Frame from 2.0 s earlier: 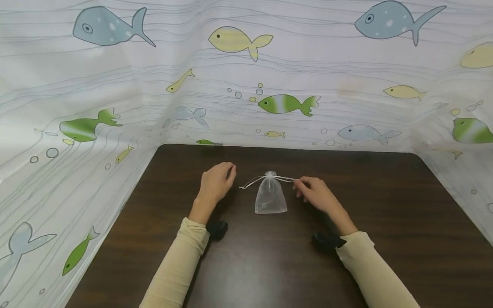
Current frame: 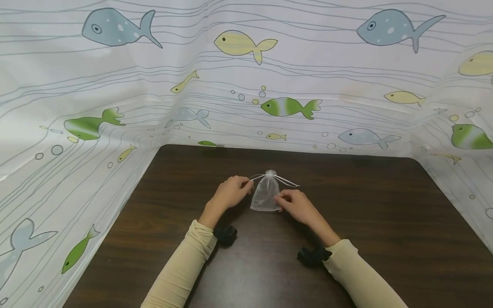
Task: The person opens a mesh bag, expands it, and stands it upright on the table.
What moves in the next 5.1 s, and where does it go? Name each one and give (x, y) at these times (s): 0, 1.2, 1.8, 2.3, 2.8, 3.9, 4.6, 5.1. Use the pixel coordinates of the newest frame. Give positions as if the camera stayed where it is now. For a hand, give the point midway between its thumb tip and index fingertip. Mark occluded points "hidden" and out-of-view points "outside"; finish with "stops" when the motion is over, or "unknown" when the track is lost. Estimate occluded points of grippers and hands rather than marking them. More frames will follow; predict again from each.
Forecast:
sheer white mesh drawstring bag: (267, 193) (261, 192) (266, 196) (268, 199) (271, 199) stops
left hand: (249, 188) (255, 179) (261, 181) (266, 185) stops
right hand: (272, 203) (266, 205) (279, 185) stops

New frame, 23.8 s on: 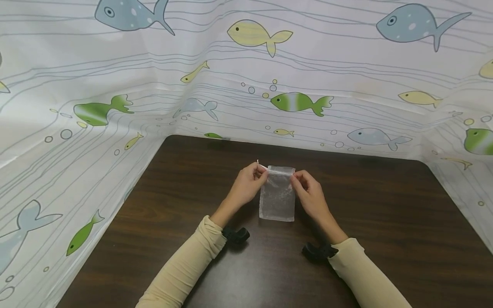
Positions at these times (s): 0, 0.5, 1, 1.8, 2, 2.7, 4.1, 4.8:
sheer white mesh drawstring bag: (278, 195) (277, 195) (276, 195) (276, 193) (276, 193) (281, 202) (276, 215) (288, 216)
left hand: (264, 175) (263, 174) (265, 174) (265, 174) (265, 173) (268, 173) (271, 183) (269, 191)
right hand: (288, 179) (288, 180) (287, 181) (289, 180) (289, 179) (288, 182) (286, 190) (290, 188)

